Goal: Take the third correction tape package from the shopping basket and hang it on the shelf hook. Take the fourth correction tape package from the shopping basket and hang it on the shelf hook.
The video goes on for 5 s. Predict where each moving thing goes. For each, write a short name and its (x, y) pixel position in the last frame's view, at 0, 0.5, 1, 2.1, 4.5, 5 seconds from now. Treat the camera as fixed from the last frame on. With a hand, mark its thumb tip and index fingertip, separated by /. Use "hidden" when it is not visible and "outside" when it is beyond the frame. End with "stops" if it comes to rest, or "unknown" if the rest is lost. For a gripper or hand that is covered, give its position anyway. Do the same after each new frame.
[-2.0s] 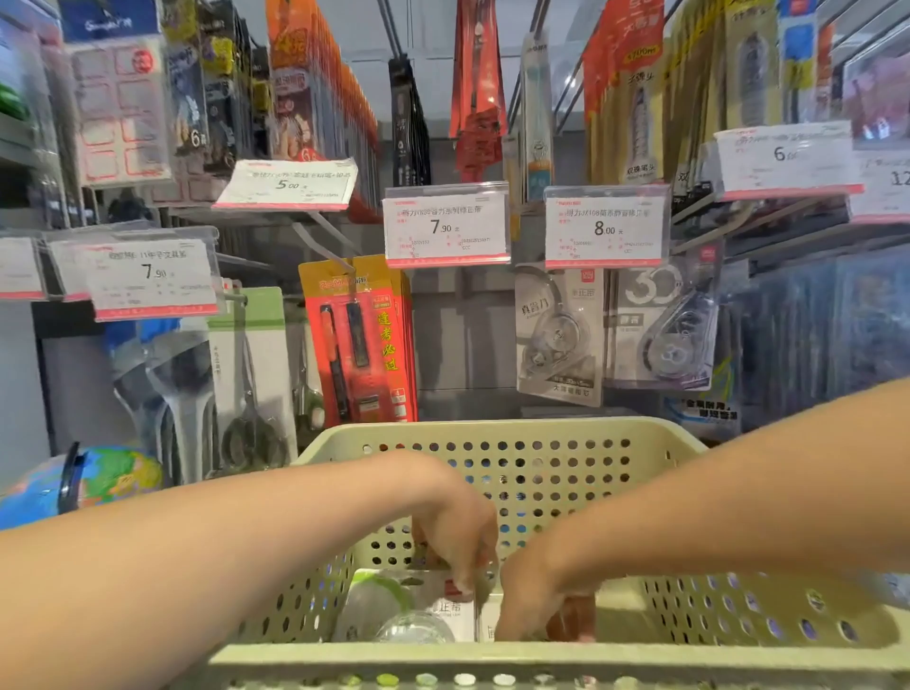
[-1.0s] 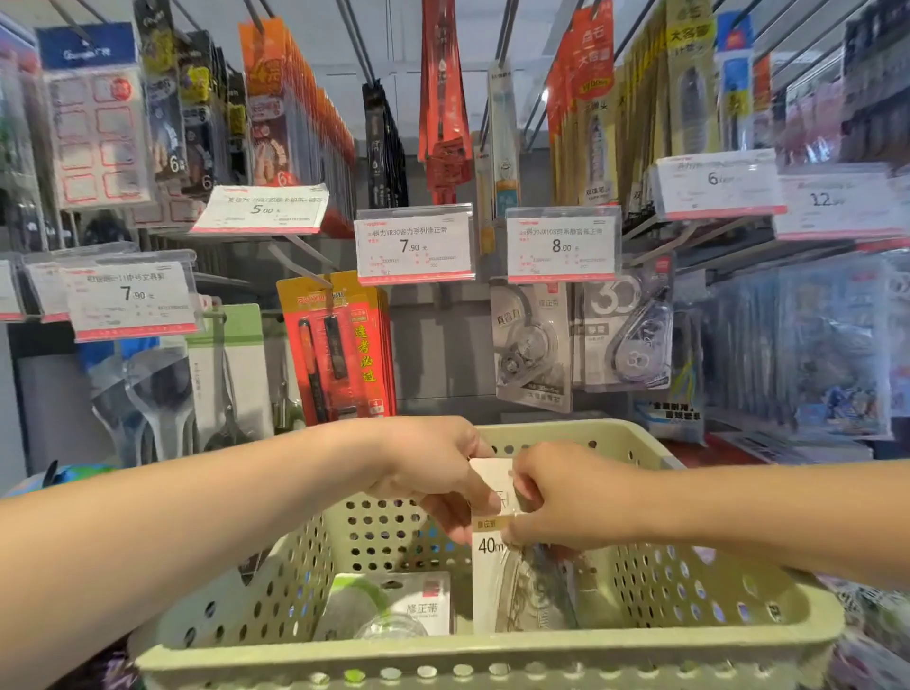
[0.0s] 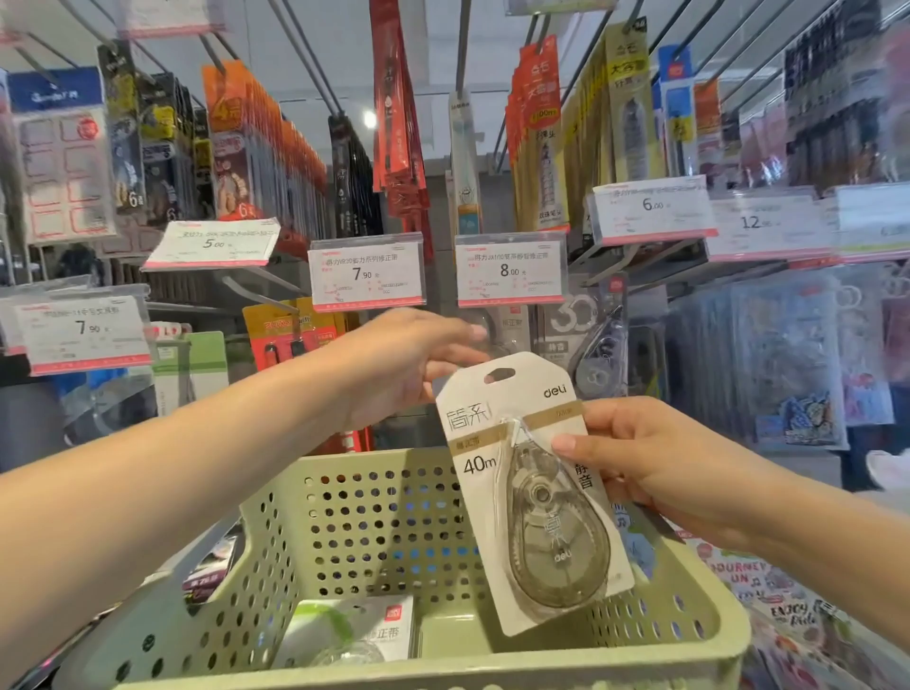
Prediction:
beige 40m correction tape package: (535, 494) (536, 458) (512, 368) (495, 368) (483, 367) (483, 367)
green correction tape package: (346, 636) (346, 636) (346, 636) (346, 636) (334, 626) (345, 607)
8.00 price tag: (510, 270) (522, 250) (528, 238) (521, 250) (513, 268) (513, 268)
left hand: (491, 337)/(496, 347) (488, 264)/(490, 274) (489, 244)/(483, 251) (488, 266)/(490, 271) (345, 514)/(362, 515) (373, 479)/(368, 485)
right hand: (551, 447)/(520, 445) (552, 412)/(525, 411) (533, 341)/(515, 333) (502, 341)/(505, 343) (371, 656)/(384, 670) (388, 590)/(379, 595)

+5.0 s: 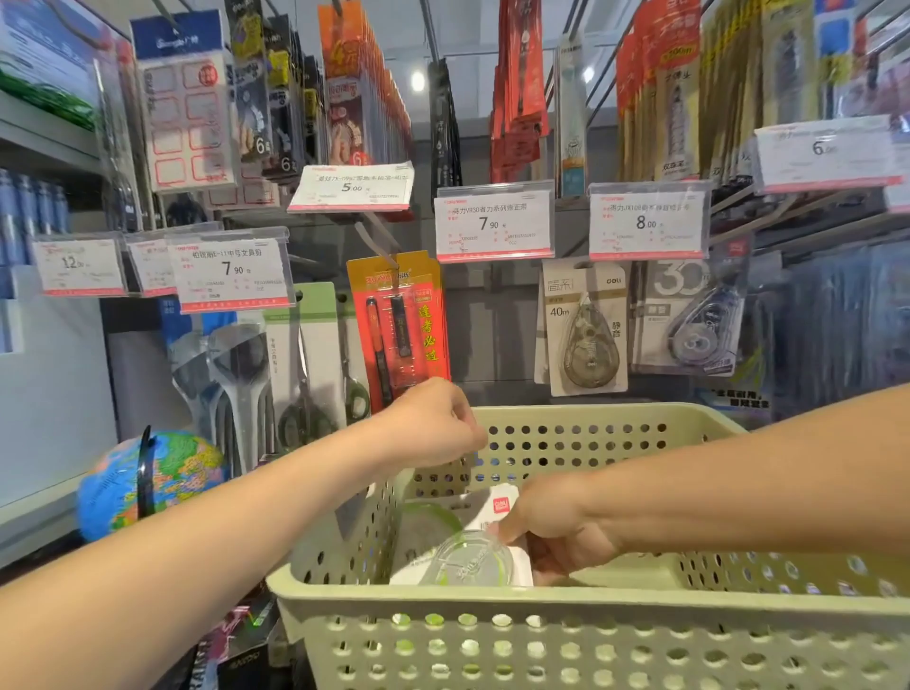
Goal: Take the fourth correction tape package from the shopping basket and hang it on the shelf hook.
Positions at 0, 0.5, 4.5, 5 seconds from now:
green correction tape package: (462, 549) (528, 494) hidden hidden
left hand: (485, 432)/(477, 438) (443, 390)/(460, 367) unknown
right hand: (497, 538)/(495, 541) (545, 443)/(525, 437) unknown

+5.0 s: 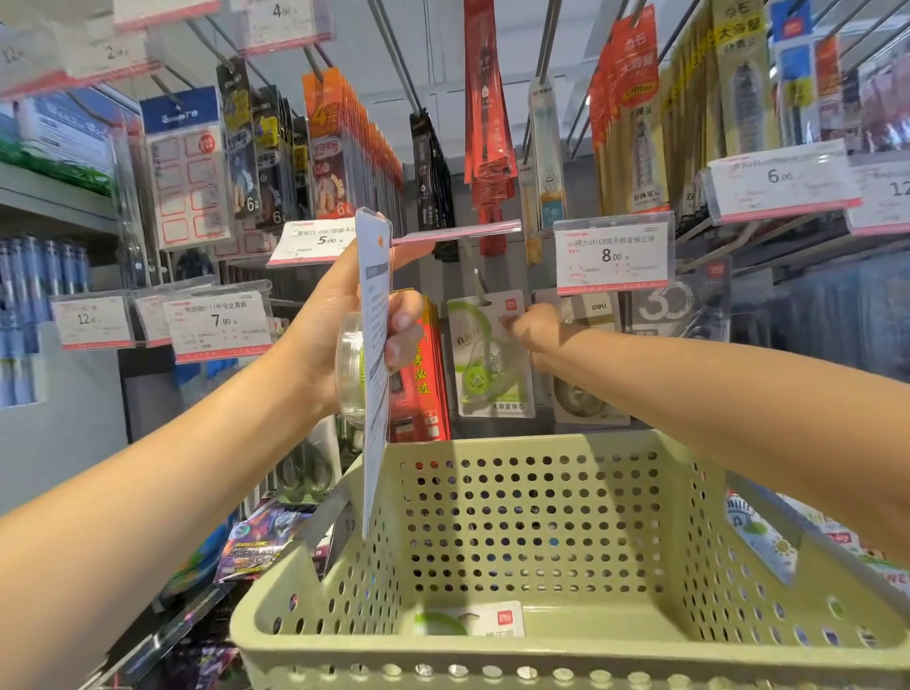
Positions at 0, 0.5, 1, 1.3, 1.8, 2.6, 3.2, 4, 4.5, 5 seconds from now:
green correction tape package: hidden (402, 377) (451, 371) (473, 374) (583, 435) (504, 379) (470, 348) (479, 358) (485, 356) (495, 353)
7.90 price tag: hidden (470, 238) (487, 240) (487, 240) (487, 240) (475, 239) (468, 240) (465, 241) (462, 246) (464, 259)

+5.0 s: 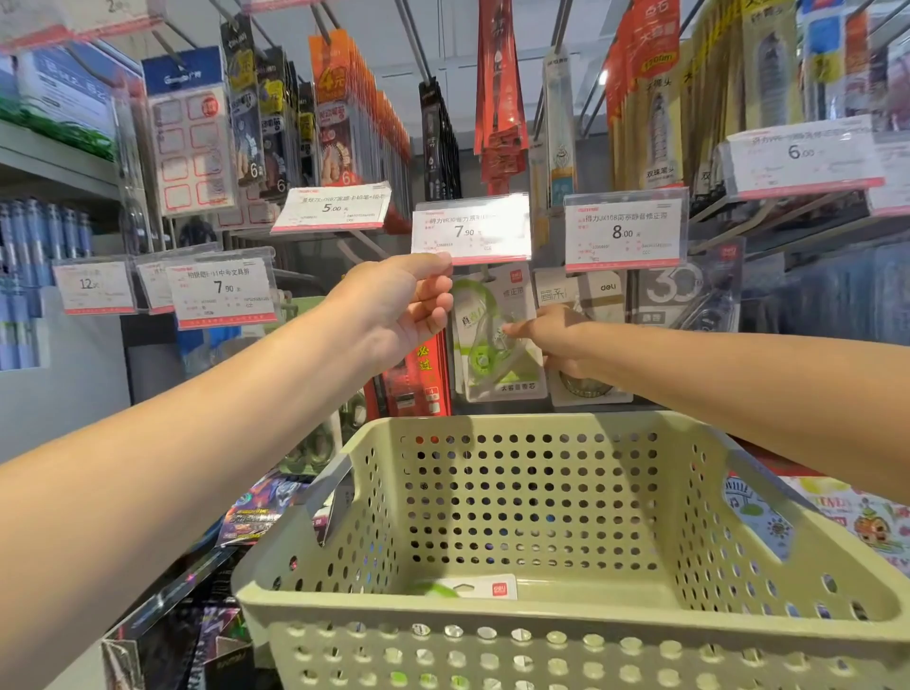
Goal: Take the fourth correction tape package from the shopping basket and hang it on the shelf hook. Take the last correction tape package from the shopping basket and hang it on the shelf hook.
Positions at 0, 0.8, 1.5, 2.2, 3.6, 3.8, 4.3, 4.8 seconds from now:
green correction tape package: (466, 588) (466, 588) (445, 585) (463, 532) (545, 415) (518, 374) (488, 317) (494, 327)
7.90 price tag: (471, 230) (473, 233) (473, 233) (473, 233) (471, 212) (473, 205) stops
left hand: (453, 262)/(455, 269) (489, 476)/(479, 474) (479, 511)/(468, 507) (488, 464)/(474, 443) (446, 216)/(455, 234) (446, 208)/(453, 222) stops
right hand: (495, 330)/(518, 328) (514, 519)/(513, 517) (474, 612)/(476, 617) (485, 492)/(466, 489) (541, 431)/(518, 397) (513, 389)/(501, 359) (482, 325)/(482, 298) (495, 334)/(491, 320)

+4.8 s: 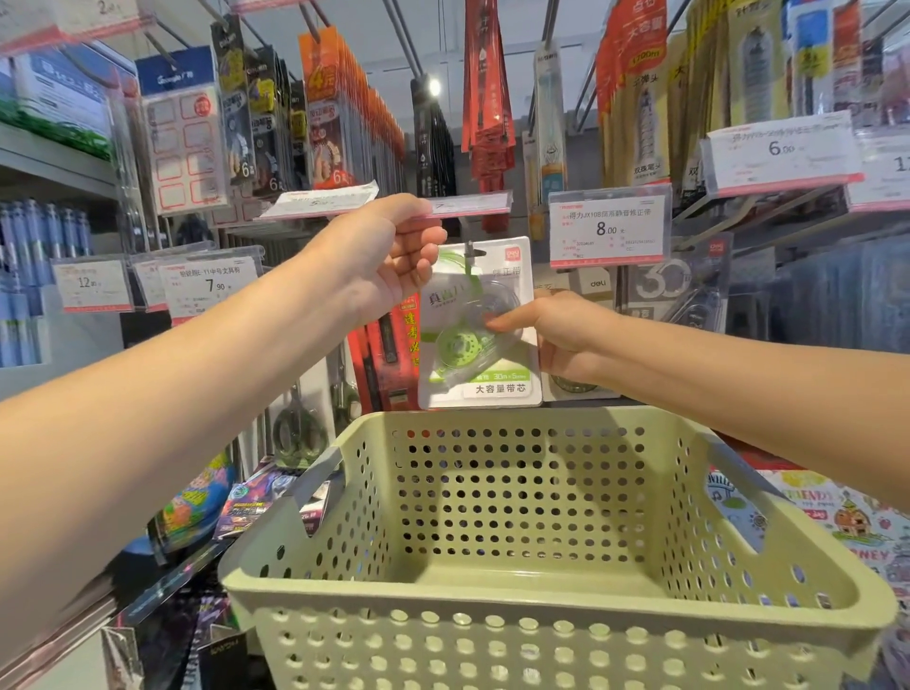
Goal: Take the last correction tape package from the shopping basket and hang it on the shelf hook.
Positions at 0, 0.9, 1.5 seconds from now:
7.90 price tag: (461, 205) (458, 212) (457, 225)
left hand: (434, 212)/(436, 226) (434, 219)/(437, 234) (446, 236)/(443, 253)
right hand: (483, 330)/(480, 316) (474, 337)/(505, 323) (482, 332)/(525, 313)

